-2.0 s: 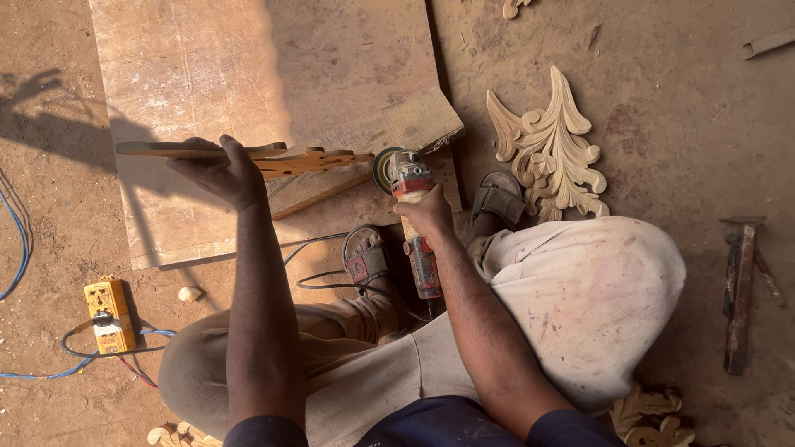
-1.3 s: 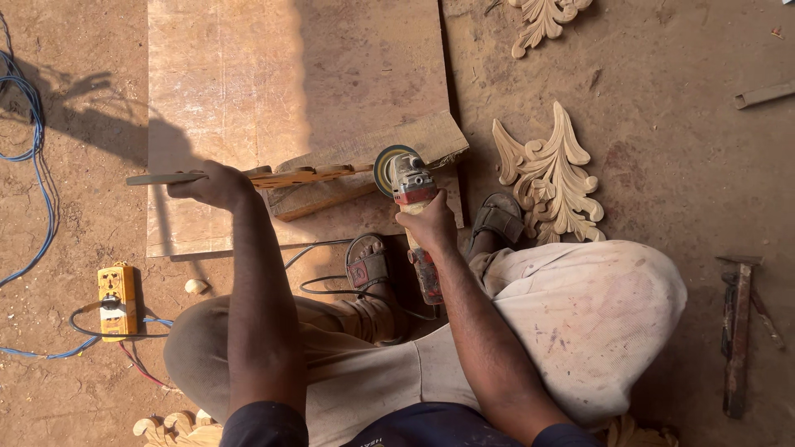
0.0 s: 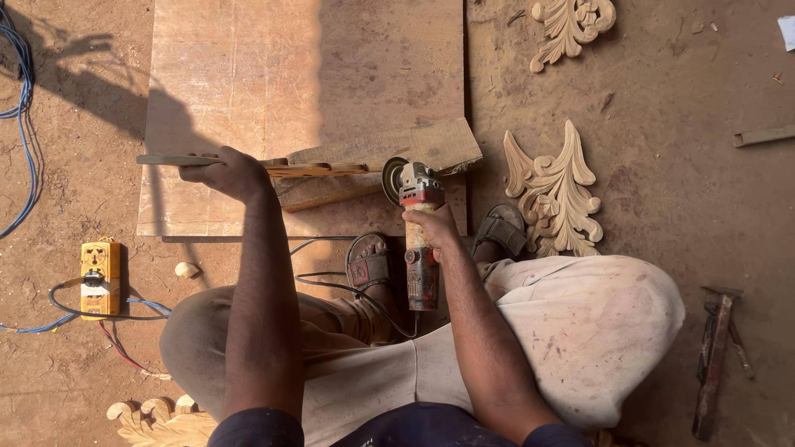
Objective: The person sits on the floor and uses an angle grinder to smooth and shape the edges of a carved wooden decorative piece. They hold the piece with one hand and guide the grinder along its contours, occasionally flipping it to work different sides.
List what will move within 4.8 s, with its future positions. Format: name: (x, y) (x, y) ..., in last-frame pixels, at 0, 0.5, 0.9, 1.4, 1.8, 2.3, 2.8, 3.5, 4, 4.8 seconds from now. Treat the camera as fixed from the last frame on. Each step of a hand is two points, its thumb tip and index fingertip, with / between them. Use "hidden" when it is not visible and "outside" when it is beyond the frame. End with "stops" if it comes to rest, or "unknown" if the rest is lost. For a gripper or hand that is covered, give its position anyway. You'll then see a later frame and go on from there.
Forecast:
angle grinder: (421, 227) (456, 207) (477, 211) (486, 229) (467, 238) (449, 270) (467, 275) (471, 273) (473, 266) (488, 243)
carved wooden leaf ornament: (263, 168) (293, 177) (318, 173) (315, 175) (323, 161) (320, 162) (331, 160) (336, 152) (338, 143) (342, 162)
left hand: (224, 158)/(178, 162) (219, 190)/(212, 191) (271, 204)/(239, 224) (346, 189)/(336, 139) (342, 156)/(308, 121) (337, 162)/(276, 138) (361, 162)/(299, 143) (361, 162)/(308, 142) (357, 160)/(316, 139) (345, 155)/(326, 141)
right hand: (406, 217)/(411, 210) (475, 184)/(454, 176) (520, 191)/(475, 178) (521, 215)/(483, 194) (490, 222)/(465, 197) (456, 267)/(433, 233) (475, 270)/(458, 235) (475, 267)/(464, 235) (476, 256)/(467, 231) (494, 227)/(487, 212)

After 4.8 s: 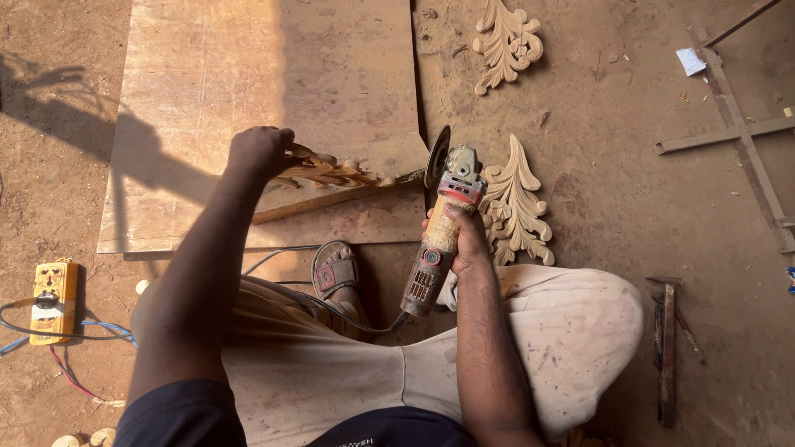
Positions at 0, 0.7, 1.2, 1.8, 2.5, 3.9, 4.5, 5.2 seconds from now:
angle grinder: (443, 226) (439, 236) (427, 229) (427, 227) (446, 224) (439, 208) (456, 206) (441, 204)
carved wooden leaf ornament: (304, 169) (285, 171) (301, 169) (305, 161) (336, 149) (341, 151) stops
left hand: (307, 161)/(289, 150) (323, 157)/(324, 153) (346, 165)/(348, 158) (345, 166)/(349, 160) (313, 153)/(303, 151) (331, 169)/(333, 164) (333, 167)/(326, 169) (336, 171)/(332, 168)
right hand: (447, 208)/(440, 201) (423, 226)/(453, 216) (413, 228)/(444, 215) (414, 228)/(446, 215) (435, 216)/(443, 196) (422, 212)/(459, 197) (437, 209)/(475, 198) (425, 212)/(465, 196)

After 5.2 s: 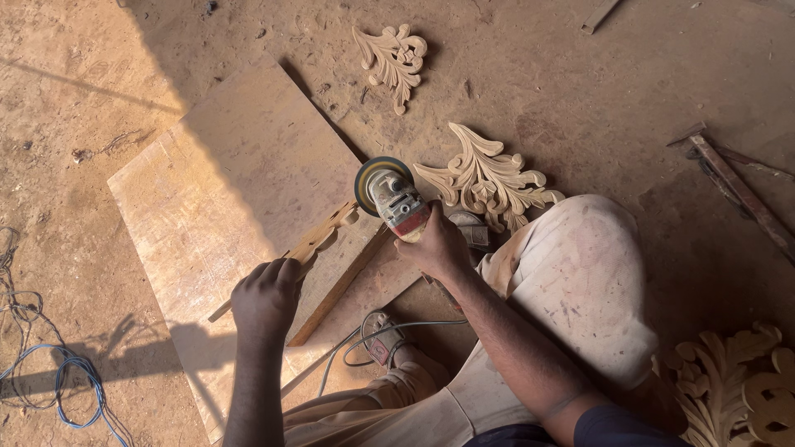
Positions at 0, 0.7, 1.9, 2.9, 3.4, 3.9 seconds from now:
angle grinder: (411, 228) (408, 243) (410, 244) (401, 252) (403, 259) (396, 256)
carved wooden leaf ornament: (299, 251) (290, 257) (288, 238) (266, 230) (290, 253) (292, 270)
left hand: (302, 268)/(296, 269) (296, 264)/(285, 270) (294, 261)/(290, 264) (256, 253)/(248, 255) (295, 256)/(280, 267) (314, 257)/(308, 257)
right hand: (400, 245)/(427, 207) (394, 252)/(408, 213) (394, 251)/(397, 215) (389, 252)/(383, 227) (386, 265)/(388, 229) (381, 269)/(401, 227)

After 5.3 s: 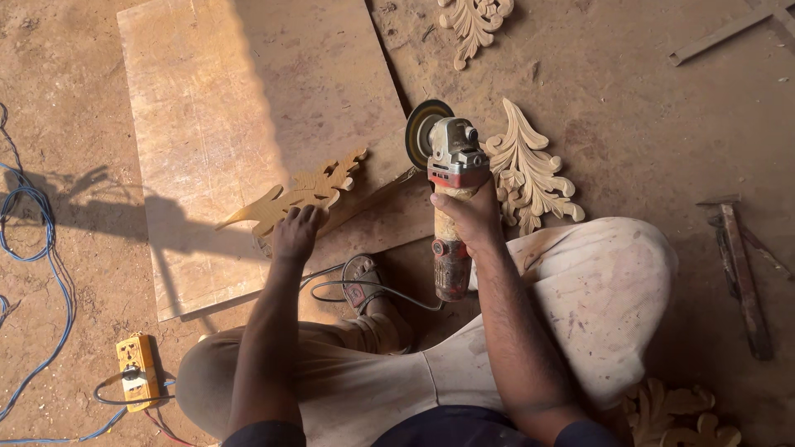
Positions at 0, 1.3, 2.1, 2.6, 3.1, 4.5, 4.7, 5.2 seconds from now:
angle grinder: (452, 205) (402, 216) (404, 217) (403, 216) (398, 215) (392, 207) (402, 202) (403, 202)
carved wooden leaf ornament: (302, 197) (267, 140) (284, 139) (289, 140) (303, 138) (307, 152) (307, 152) (315, 150)
left hand: (318, 221)/(319, 211) (221, 110)/(209, 109) (238, 115)/(226, 117) (256, 114)/(243, 118) (294, 115)/(276, 125) (347, 128)/(310, 139) (349, 133)/(311, 144) (358, 140)/(323, 148)
right hand: (435, 199)/(444, 167) (389, 209)/(390, 184) (388, 215)/(387, 185) (387, 213)/(387, 182) (383, 213)/(379, 187) (380, 221)/(414, 183) (390, 215)/(420, 176) (391, 215)/(418, 179)

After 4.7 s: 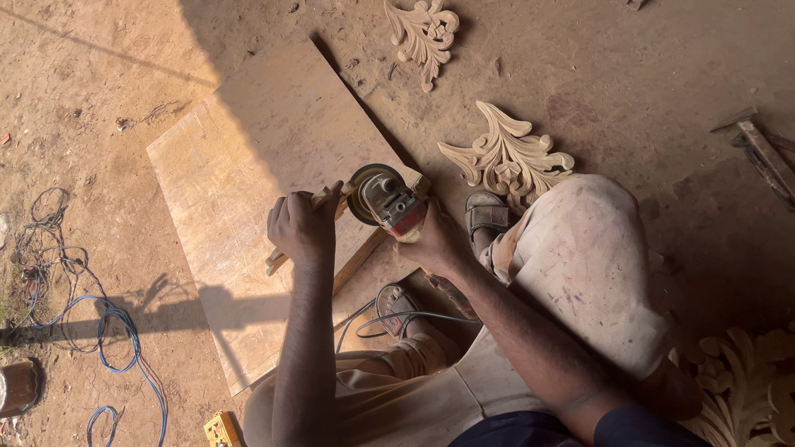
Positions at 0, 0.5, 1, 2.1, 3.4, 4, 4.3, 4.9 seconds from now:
carved wooden leaf ornament: (311, 214) (315, 211) (319, 214) (300, 225) (315, 222) (309, 223) (308, 232) (308, 235)
left hand: (343, 187)/(311, 206) (351, 190)/(320, 207) (349, 200)/(317, 212) (337, 197)/(305, 216) (333, 203)/(310, 224) (340, 205)/(310, 223) (356, 211)/(324, 225) (362, 219)/(338, 231)

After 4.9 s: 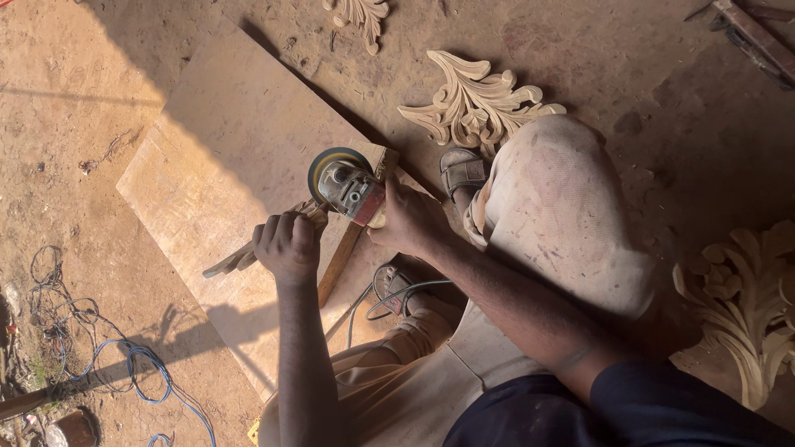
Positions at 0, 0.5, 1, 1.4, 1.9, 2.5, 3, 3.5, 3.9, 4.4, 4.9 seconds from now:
angle grinder: (375, 215) (378, 213) (389, 210) (380, 221) (391, 206) (402, 212) (406, 219) (407, 219) (406, 218) (407, 218) (400, 221)
carved wooden leaf ornament: (273, 236) (284, 230) (294, 230) (287, 236) (294, 227) (280, 242) (292, 236) (284, 226) (282, 227) (279, 228) (260, 239)
left hand: (325, 205)/(302, 224) (318, 202)/(291, 226) (293, 214)/(261, 226) (322, 209)/(289, 225) (289, 215)/(265, 227) (218, 237)/(204, 243) (244, 229)/(233, 234) (250, 222)/(239, 231) (248, 222)/(236, 232) (240, 226)/(231, 233) (207, 254)/(195, 256)
right hand: (378, 233)/(392, 172) (380, 233)/(394, 177) (382, 227)/(397, 181) (375, 240)/(389, 182) (385, 223)/(401, 176) (387, 223)/(402, 181) (390, 233)/(407, 186) (392, 233)/(405, 184) (391, 234)/(402, 184) (393, 233)/(403, 184) (385, 233)/(378, 202)

